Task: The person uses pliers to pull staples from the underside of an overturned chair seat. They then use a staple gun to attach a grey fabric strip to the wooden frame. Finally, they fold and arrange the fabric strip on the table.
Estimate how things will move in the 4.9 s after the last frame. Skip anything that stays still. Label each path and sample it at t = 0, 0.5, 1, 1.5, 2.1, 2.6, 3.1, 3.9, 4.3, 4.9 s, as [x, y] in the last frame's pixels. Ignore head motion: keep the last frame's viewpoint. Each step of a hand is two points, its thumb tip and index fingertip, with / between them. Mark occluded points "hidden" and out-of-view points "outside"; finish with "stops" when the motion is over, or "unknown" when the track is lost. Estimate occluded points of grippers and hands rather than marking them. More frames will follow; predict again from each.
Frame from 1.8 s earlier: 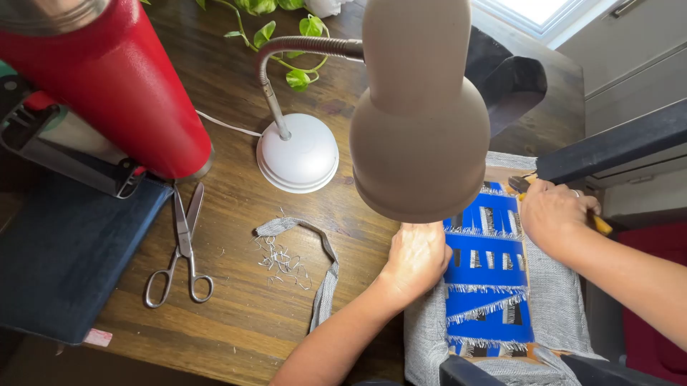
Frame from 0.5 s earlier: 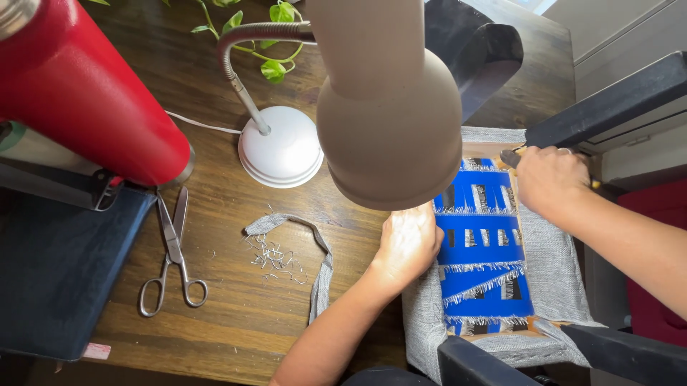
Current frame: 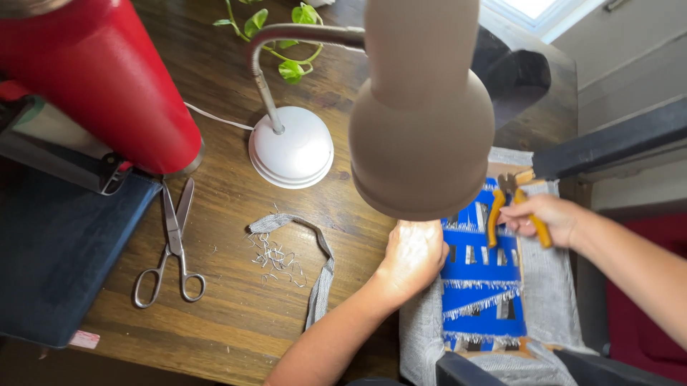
yellow-handled pliers: [513, 209] [522, 191] [517, 212] [520, 243] [502, 259] [552, 226] [528, 218] [532, 210] [525, 211] [526, 208]
left hand: [433, 239]/[432, 231] [435, 237]/[431, 241] [438, 238]/[433, 233] [485, 247]/[470, 198] [332, 252]/[330, 252] [388, 238]/[380, 228] [492, 262]/[471, 256] [526, 218]/[518, 218] [518, 219]/[503, 202] [507, 206]/[512, 204]
right hand: [502, 214]/[498, 220] [521, 176]/[507, 180] [504, 238]/[511, 229] [543, 297]/[521, 265] [512, 276]/[488, 271] [551, 238]/[531, 242] [524, 232]/[512, 222] [542, 218]/[545, 230] [519, 215]/[512, 217] [509, 212]/[512, 229]

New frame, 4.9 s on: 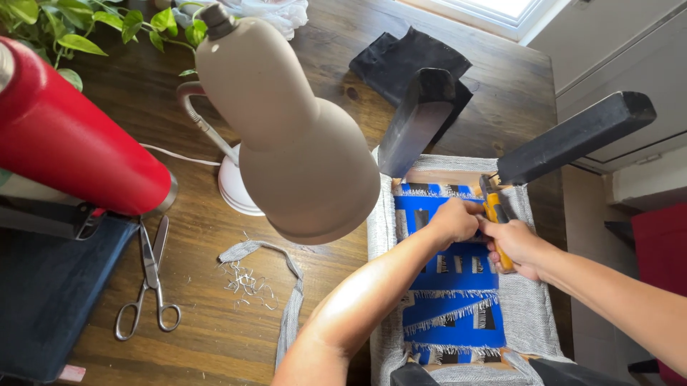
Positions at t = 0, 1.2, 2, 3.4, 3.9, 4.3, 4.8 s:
yellow-handled pliers: [495, 214] [527, 203] [503, 206] hidden hidden hidden [501, 282]
left hand: [481, 213]/[486, 211] [480, 189]/[485, 191] [466, 193]/[477, 192] unknown
right hand: [477, 220]/[484, 237] [513, 206]/[529, 224] [523, 223]/[526, 211] unknown

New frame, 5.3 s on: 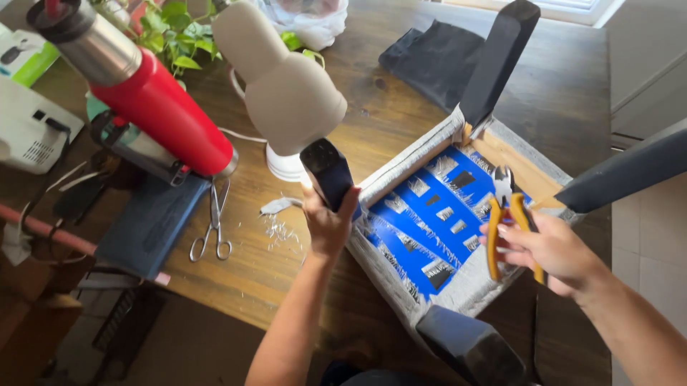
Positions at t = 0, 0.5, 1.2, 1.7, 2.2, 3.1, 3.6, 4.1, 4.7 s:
yellow-handled pliers: [508, 218] [618, 307] [664, 264] [613, 215] [606, 203] [618, 194] [602, 175] [612, 194] [618, 197]
grey upholstered stool with black legs and blue webbing: [445, 220] [480, 216] [469, 201] stops
left hand: [361, 191]/[322, 180] [403, 149]/[375, 138] [479, 302]/[469, 275] [526, 251]/[480, 243] [560, 176]/[552, 183] [564, 183]/[562, 182] [567, 181]/[560, 176] [564, 183]/[565, 180] [558, 180]/[561, 182]
right hand: [502, 231]/[489, 220] [613, 325]/[592, 289] [686, 292]/[670, 298] [606, 220]/[588, 224] [601, 216]/[584, 220] [633, 201]/[640, 212] [626, 171]/[633, 189] [678, 207]/[684, 225] outside

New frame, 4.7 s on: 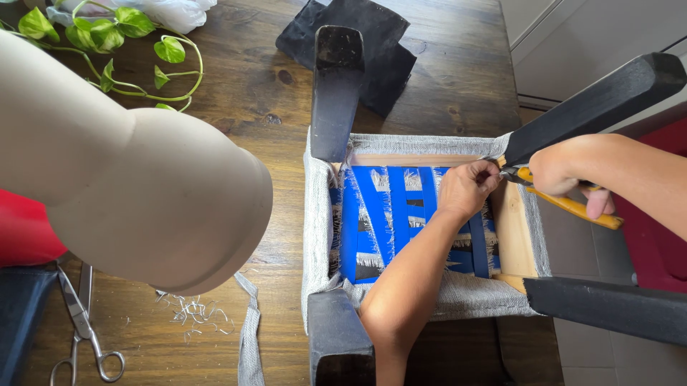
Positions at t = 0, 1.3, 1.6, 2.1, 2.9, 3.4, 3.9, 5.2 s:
yellow-handled pliers: [542, 186] [526, 192] [525, 192] [546, 205] [547, 212] [532, 200] [541, 190] [530, 190]
left hand: [493, 178]/[496, 180] [482, 184]/[494, 182] [490, 187]/[497, 184] [519, 197]/[511, 204] [528, 201]/[524, 220] [509, 201]/[506, 209] [503, 194]/[505, 198] [485, 193]/[504, 186]
right hand: [602, 203]/[615, 214] [553, 219]/[553, 206] [563, 213]/[558, 207] [541, 206]/[546, 218] [533, 189]/[526, 229] [553, 226]/[563, 207] [562, 207]/[583, 216] [556, 212]/[565, 196]

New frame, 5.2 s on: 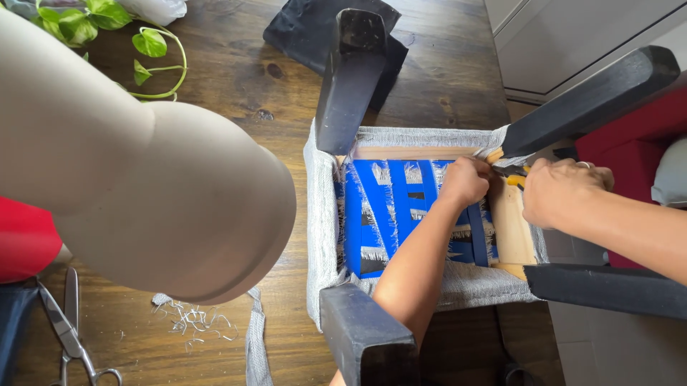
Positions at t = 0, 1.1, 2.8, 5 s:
yellow-handled pliers: [522, 177] [565, 213] [571, 243] [407, 216]
left hand: [476, 183]/[495, 175] [504, 173]/[506, 174] [490, 178]/[488, 174] [542, 342]/[509, 232]
right hand: [548, 197]/[555, 182] [572, 220]/[569, 236] [650, 260]/[613, 258] [597, 189]/[614, 171]

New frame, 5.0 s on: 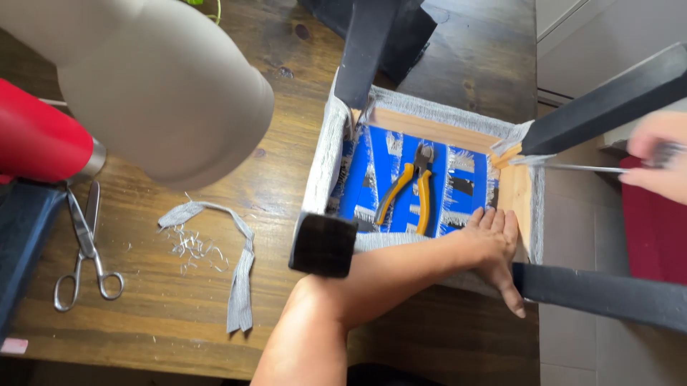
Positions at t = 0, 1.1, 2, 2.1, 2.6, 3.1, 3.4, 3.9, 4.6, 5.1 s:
black-handled screwdriver: [612, 169] [539, 140] [557, 141] [556, 141] [558, 147] [584, 138] [583, 135] [548, 126] [546, 131] [562, 166]
left hand: [525, 315]/[514, 210] [515, 315]/[511, 214] [515, 312]/[513, 216] [516, 313]/[513, 216] [544, 191]/[522, 207] [536, 161]/[530, 172] [536, 164]/[516, 165] [531, 165]/[519, 171] [495, 170]/[493, 155] [487, 174]/[489, 159]
right hand: [616, 175]/[638, 157] [571, 123]/[564, 120] [587, 133]/[572, 121] [584, 134]/[584, 124] [569, 159]/[578, 143] [635, 140]/[613, 136] [633, 137]/[610, 134] [586, 108]/[571, 111] [569, 128]/[566, 110] [575, 182]/[595, 187]

